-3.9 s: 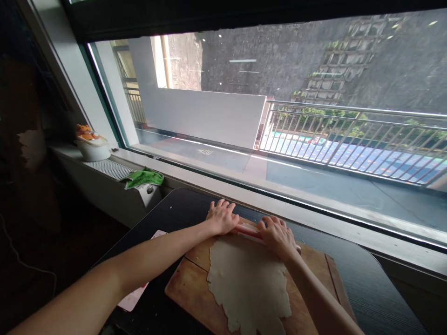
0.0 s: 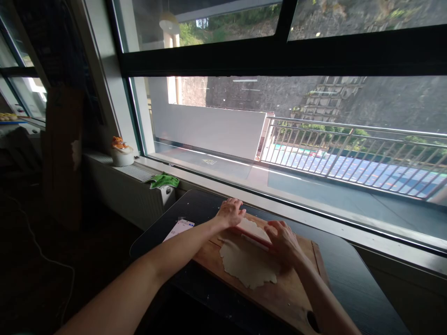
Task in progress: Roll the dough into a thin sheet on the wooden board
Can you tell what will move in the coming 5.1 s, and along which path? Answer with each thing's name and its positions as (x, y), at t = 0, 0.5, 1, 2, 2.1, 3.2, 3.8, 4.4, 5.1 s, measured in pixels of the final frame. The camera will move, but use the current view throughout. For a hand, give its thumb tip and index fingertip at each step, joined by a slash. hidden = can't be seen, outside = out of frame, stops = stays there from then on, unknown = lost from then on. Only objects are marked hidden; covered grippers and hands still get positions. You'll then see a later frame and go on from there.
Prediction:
right hand: (267, 229)/(266, 227) (264, 218)/(267, 216) (265, 216)/(267, 214) (265, 213)/(267, 209) (264, 215)/(265, 211) (267, 219)/(266, 219) (267, 224)/(266, 220) (267, 222)/(267, 217) (267, 216)/(269, 211)

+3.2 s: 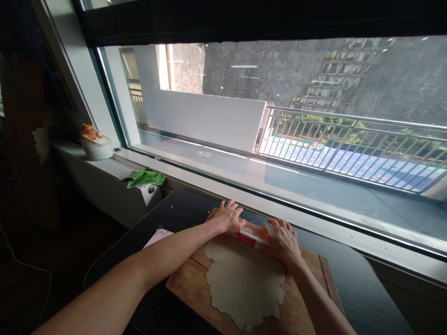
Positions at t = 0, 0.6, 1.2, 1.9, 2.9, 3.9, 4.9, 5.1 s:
right hand: (265, 226)/(264, 224) (265, 231)/(264, 225) (265, 230)/(266, 222) (266, 221)/(268, 214) (265, 227)/(267, 220) (266, 239)/(263, 232) (266, 229)/(265, 224) (266, 230)/(266, 223)

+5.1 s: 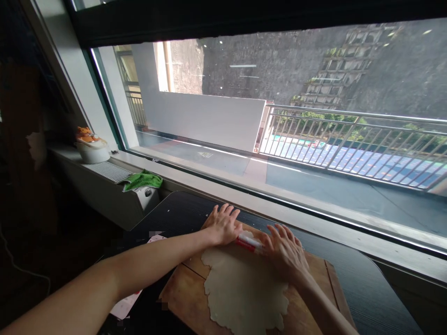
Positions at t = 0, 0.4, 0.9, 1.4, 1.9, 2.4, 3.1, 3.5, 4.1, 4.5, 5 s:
left hand: (240, 223)/(239, 212) (239, 224)/(237, 213) (239, 222)/(237, 210) (239, 218)/(237, 208) (240, 217)/(237, 205) (241, 216)/(238, 205) (240, 223)/(238, 214) (241, 218)/(238, 209) (239, 225)/(238, 217) (239, 220)/(238, 210) (241, 209)/(239, 203)
right hand: (266, 235)/(266, 227) (266, 236)/(266, 229) (267, 232)/(267, 226) (269, 228)/(269, 223) (270, 227)/(271, 223) (270, 228)/(271, 223) (269, 235)/(267, 230) (270, 230)/(270, 227) (270, 238)/(269, 232) (269, 232)/(271, 225) (270, 228)/(276, 221)

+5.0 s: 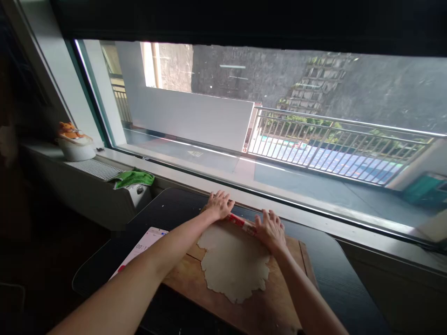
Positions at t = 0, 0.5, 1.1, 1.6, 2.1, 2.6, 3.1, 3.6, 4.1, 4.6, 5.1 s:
flat dough sheet: (235, 260) (235, 260) (235, 260) (237, 260) (232, 274) (231, 262) stops
wooden rolling pin with red label: (244, 224) (246, 235) (289, 241) (289, 241) (288, 242) (242, 246) (236, 249) (236, 247) (235, 245) stops
left hand: (231, 201)/(230, 196) (195, 217)/(200, 211) (217, 229)/(217, 222) (223, 225)/(223, 223) (207, 250)/(209, 246) (199, 222)/(202, 221) (231, 230)/(229, 218) (230, 226)/(228, 215) (228, 226)/(227, 213) stops
right hand: (257, 215)/(262, 210) (269, 262)/(265, 256) (301, 273)/(297, 268) (301, 272)/(297, 265) (301, 271)/(298, 267) (273, 269)/(266, 260) (244, 234)/(244, 224) (244, 232)/(245, 224) (244, 228)/(248, 219) (247, 230)/(250, 220) (248, 231)/(249, 220)

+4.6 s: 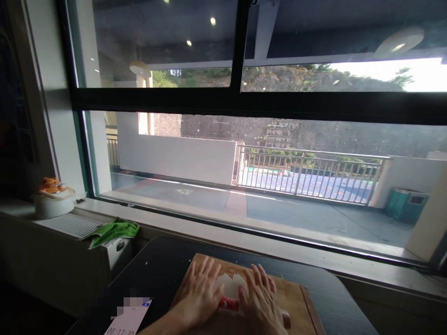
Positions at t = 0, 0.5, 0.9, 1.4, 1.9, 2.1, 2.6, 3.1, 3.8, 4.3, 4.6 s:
wooden rolling pin with red label: (229, 304) (230, 301) (230, 302) (232, 299) (230, 301) (232, 283) (232, 285) (232, 284) (231, 276) (231, 275) (232, 285)
left hand: (221, 278)/(219, 261) (220, 275)/(219, 257) (224, 276)/(221, 259) (222, 277)/(220, 259) (218, 275)/(219, 258) (219, 261)/(217, 247) (220, 264)/(219, 249) (219, 262)/(219, 250) (219, 248)/(218, 238) (220, 247)/(220, 237) (222, 264)/(223, 251)
right hand: (242, 280)/(244, 265) (243, 280)/(243, 265) (245, 278)/(245, 265) (246, 279)/(246, 264) (244, 276)/(245, 262) (242, 264)/(245, 253) (243, 262)/(245, 255) (242, 263)/(242, 256) (241, 250)/(246, 242) (240, 249)/(245, 240) (238, 263)/(240, 253)

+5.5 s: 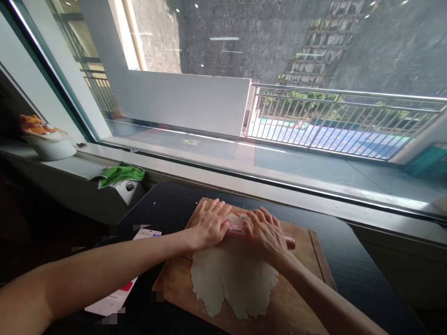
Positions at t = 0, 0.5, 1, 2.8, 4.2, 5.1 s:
wooden rolling pin with red label: (238, 231) (238, 229) (235, 221) (293, 235) (240, 229) (240, 225)
left hand: (228, 212)/(231, 202) (230, 212)/(232, 199) (225, 207)/(223, 194) unknown
right hand: (246, 215)/(246, 207) (244, 212)/(246, 204) (243, 213)/(250, 204) (307, 262)/(306, 250) (251, 219)/(253, 214) (255, 207)/(258, 198)

